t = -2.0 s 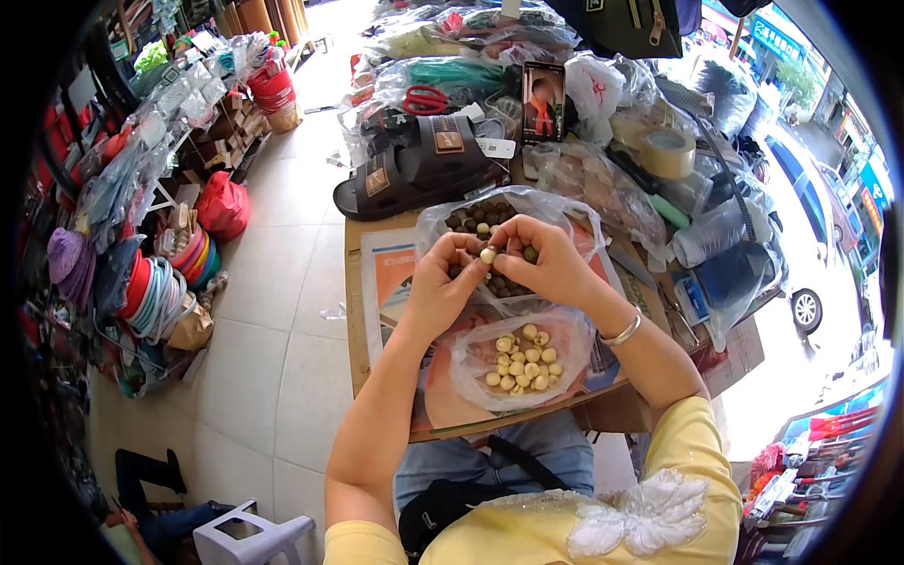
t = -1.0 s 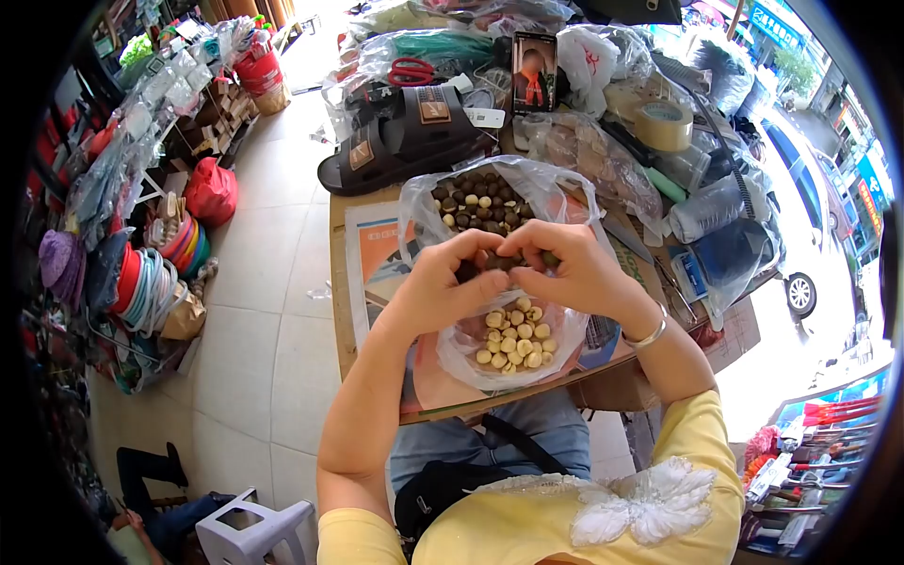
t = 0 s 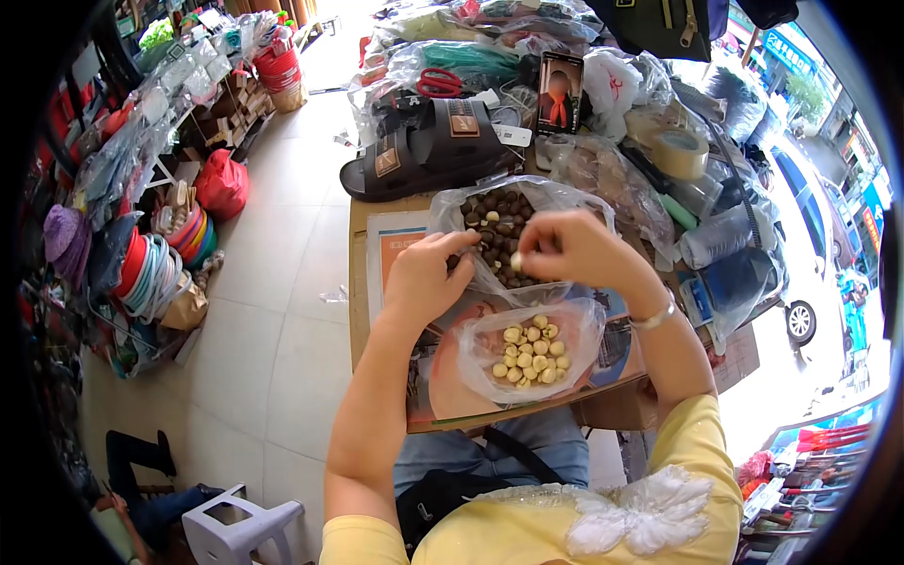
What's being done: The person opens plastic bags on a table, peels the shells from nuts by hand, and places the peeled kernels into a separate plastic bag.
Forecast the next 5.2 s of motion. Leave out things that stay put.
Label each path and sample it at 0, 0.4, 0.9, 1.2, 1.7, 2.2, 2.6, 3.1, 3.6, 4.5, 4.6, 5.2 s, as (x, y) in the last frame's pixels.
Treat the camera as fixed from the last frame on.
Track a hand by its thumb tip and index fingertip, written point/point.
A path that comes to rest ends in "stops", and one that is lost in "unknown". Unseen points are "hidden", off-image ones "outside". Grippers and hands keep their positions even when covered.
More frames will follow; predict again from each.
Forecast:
handful of brown nut shells: (452, 261) (442, 255) (445, 257) (443, 256) (447, 256) (507, 313) (503, 310) (475, 280) (439, 262) (443, 263) (440, 265) (450, 258)
round nut with pale kernel: hidden hidden hidden hidden (548, 330) (546, 308) (541, 304) hidden hidden hidden hidden hidden
left hand: (466, 257)/(473, 243) (453, 248)/(443, 252) (457, 248)/(448, 253) (456, 248)/(447, 252) (465, 244)/(466, 236) (536, 319)/(535, 298) (532, 316)/(535, 294) (506, 279)/(510, 255) (452, 253)/(440, 259) (454, 256)/(443, 257) (451, 259)/(440, 261) (477, 253)/(469, 236)
right hand: (529, 253)/(535, 244) (507, 235)/(504, 223) (500, 218)/(498, 208) (507, 232)/(508, 218) (543, 349)/(541, 326) (558, 320)/(558, 298) (560, 314)/(565, 295) (570, 221)/(561, 231) (480, 234)/(471, 226) (492, 251)/(483, 239) (494, 243)/(486, 232) (485, 255)/(486, 234)

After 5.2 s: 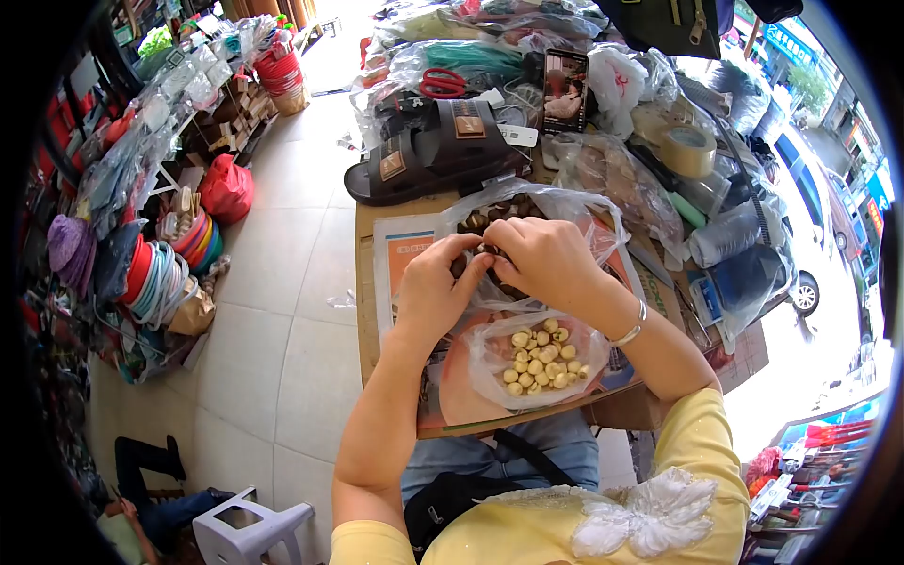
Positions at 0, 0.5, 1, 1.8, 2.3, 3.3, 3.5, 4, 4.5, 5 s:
handful of brown nut shells: (459, 264) (451, 264) (461, 289) (461, 265) (462, 267) (434, 265) (431, 264) (440, 269) (456, 265) (464, 269)
round nut with pale kernel: hidden hidden hidden hidden hidden hidden hidden (481, 231) (500, 252) (503, 258)
left hand: (486, 258)/(477, 240) (484, 257)/(492, 243) (484, 257)/(499, 251) (491, 253)/(498, 246) (493, 252)/(503, 246) (425, 230)/(445, 218) (414, 223)/(440, 222) (434, 225)/(445, 225) (490, 252)/(488, 250) (494, 255)/(495, 254)
right hand: (494, 260)/(495, 238) (502, 263)/(497, 233) (499, 259)/(484, 246) (502, 264)/(508, 245) (507, 265)/(516, 248) (538, 331)/(522, 317) (507, 256)/(500, 245) (505, 257)/(502, 244) (501, 264)/(509, 240) (502, 271)/(508, 249)

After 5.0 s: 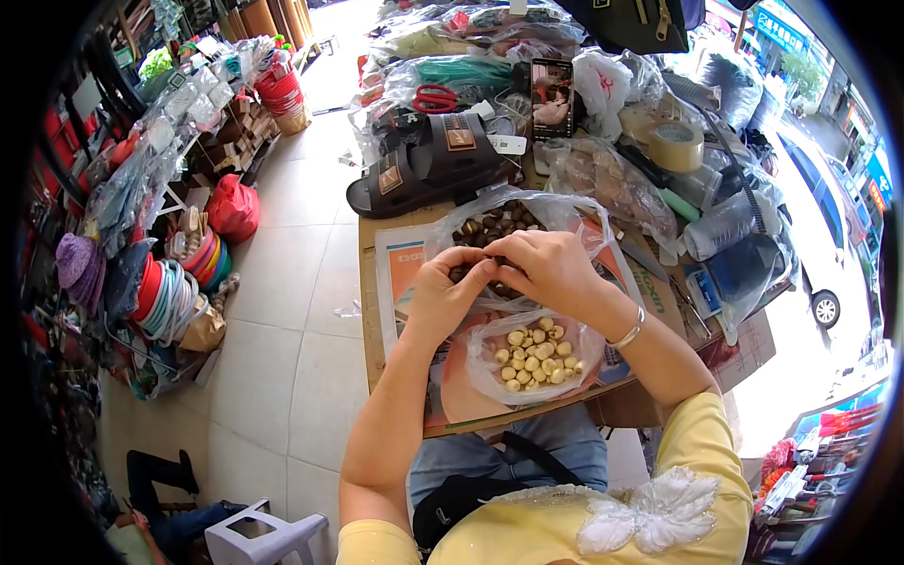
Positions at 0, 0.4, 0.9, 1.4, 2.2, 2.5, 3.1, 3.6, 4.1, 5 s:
handful of brown nut shells: (459, 273) (459, 277) (457, 273) (473, 295) (462, 282) (460, 288) (477, 280) (456, 284) (427, 277) (457, 274)
round nut with pale kernel: (494, 260) (497, 263) (490, 254) (490, 262) (509, 298) (531, 301) (517, 268) (520, 346) hidden hidden
left hand: (486, 258)/(488, 257) (481, 257)/(488, 260) (482, 257)/(488, 256) (478, 255)/(491, 258) (463, 249)/(469, 260) (462, 249)/(468, 263) (508, 276)/(503, 260) (457, 245)/(462, 255) (420, 240)/(428, 232) (461, 244)/(468, 241)
right hand: (494, 272)/(497, 251) (503, 274)/(486, 250) (500, 265)/(498, 245) (501, 273)/(496, 254) (519, 304)/(513, 290) (537, 304)/(530, 295) (521, 267)/(516, 265) (529, 354)/(523, 337) (495, 255)/(492, 243) (485, 260)/(490, 244)

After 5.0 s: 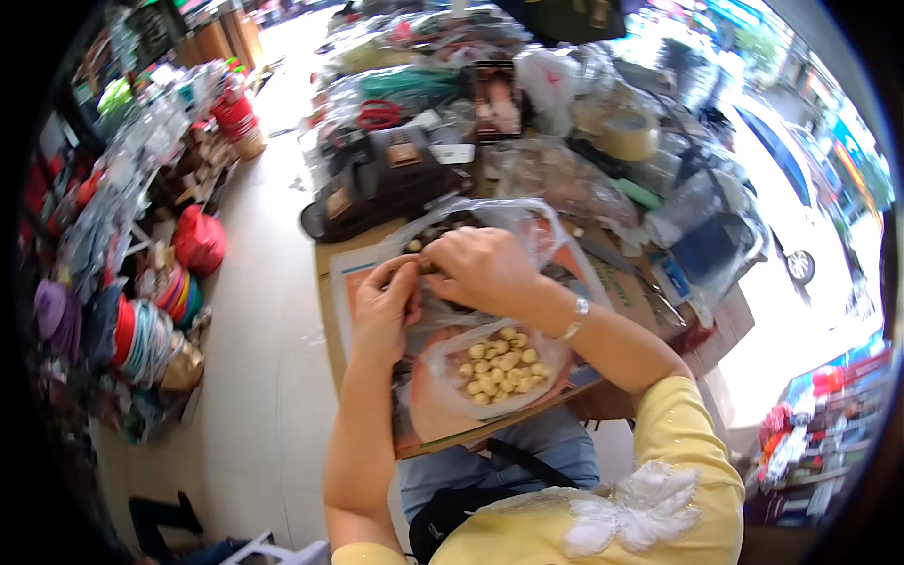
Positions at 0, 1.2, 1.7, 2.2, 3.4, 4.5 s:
left hand: (411, 263)/(419, 259) (418, 268)/(432, 273) (388, 264)/(410, 252) (389, 267)/(395, 261) (392, 269)/(400, 260) (389, 269)/(403, 252)
right hand: (436, 277)/(439, 260) (436, 281)/(435, 257) (492, 348)/(484, 337) (465, 250)/(462, 242) (468, 248)/(466, 245) (454, 256)/(453, 242)

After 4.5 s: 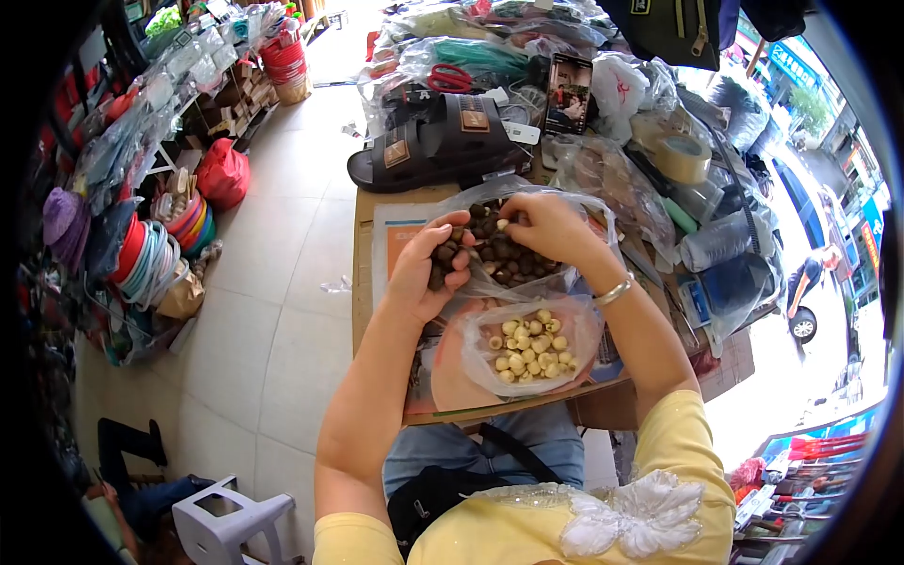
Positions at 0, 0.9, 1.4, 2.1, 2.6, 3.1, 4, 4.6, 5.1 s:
handful of brown nut shells: (445, 258) (437, 261) (440, 259) (442, 260) (454, 268) (457, 266) (467, 266) (471, 274) (474, 270)
round nut with pale kernel: hidden hidden hidden hidden hidden (497, 212) (508, 254) stops
left hand: (444, 227)/(460, 214) (431, 218)/(442, 231) (432, 213)/(444, 230) (445, 222)/(454, 225) (466, 228)/(474, 228) (469, 230)/(478, 228) (500, 251)/(504, 252) (504, 257)/(509, 266) (506, 261)/(510, 266)
right hand: (507, 230)/(506, 217) (479, 214)/(475, 205) (472, 216)/(475, 207) (503, 212)/(507, 201) (506, 205)/(517, 199) (499, 224)/(511, 207) (513, 266)/(513, 241) (517, 242)/(503, 249) (521, 233)/(511, 238)

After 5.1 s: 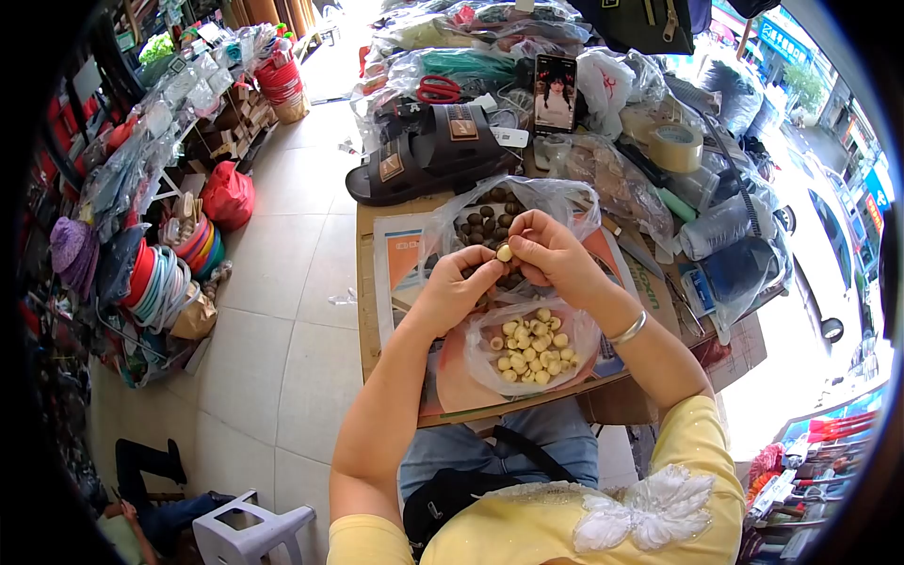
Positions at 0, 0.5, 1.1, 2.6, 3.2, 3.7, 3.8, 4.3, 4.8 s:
handful of brown nut shells: (470, 274) (464, 266) (451, 273) (443, 400) (410, 359) (648, 413) (675, 418) (726, 423) (759, 414)
left hand: (500, 263)/(505, 268) (494, 252)/(497, 257) (455, 247)/(471, 230) (457, 403)/(461, 385) (398, 331)/(422, 321) (673, 412)/(693, 392) (687, 419)/(704, 403) (738, 426)/(750, 419) (750, 349)/(757, 338)
right hand: (512, 235)/(503, 241) (520, 252)/(513, 245) (533, 235)/(531, 228) (489, 218)/(497, 208) (570, 307)/(564, 303) (645, 391)/(637, 390) (675, 399)/(674, 399) (723, 405)/(730, 395) (764, 416)/(770, 403)

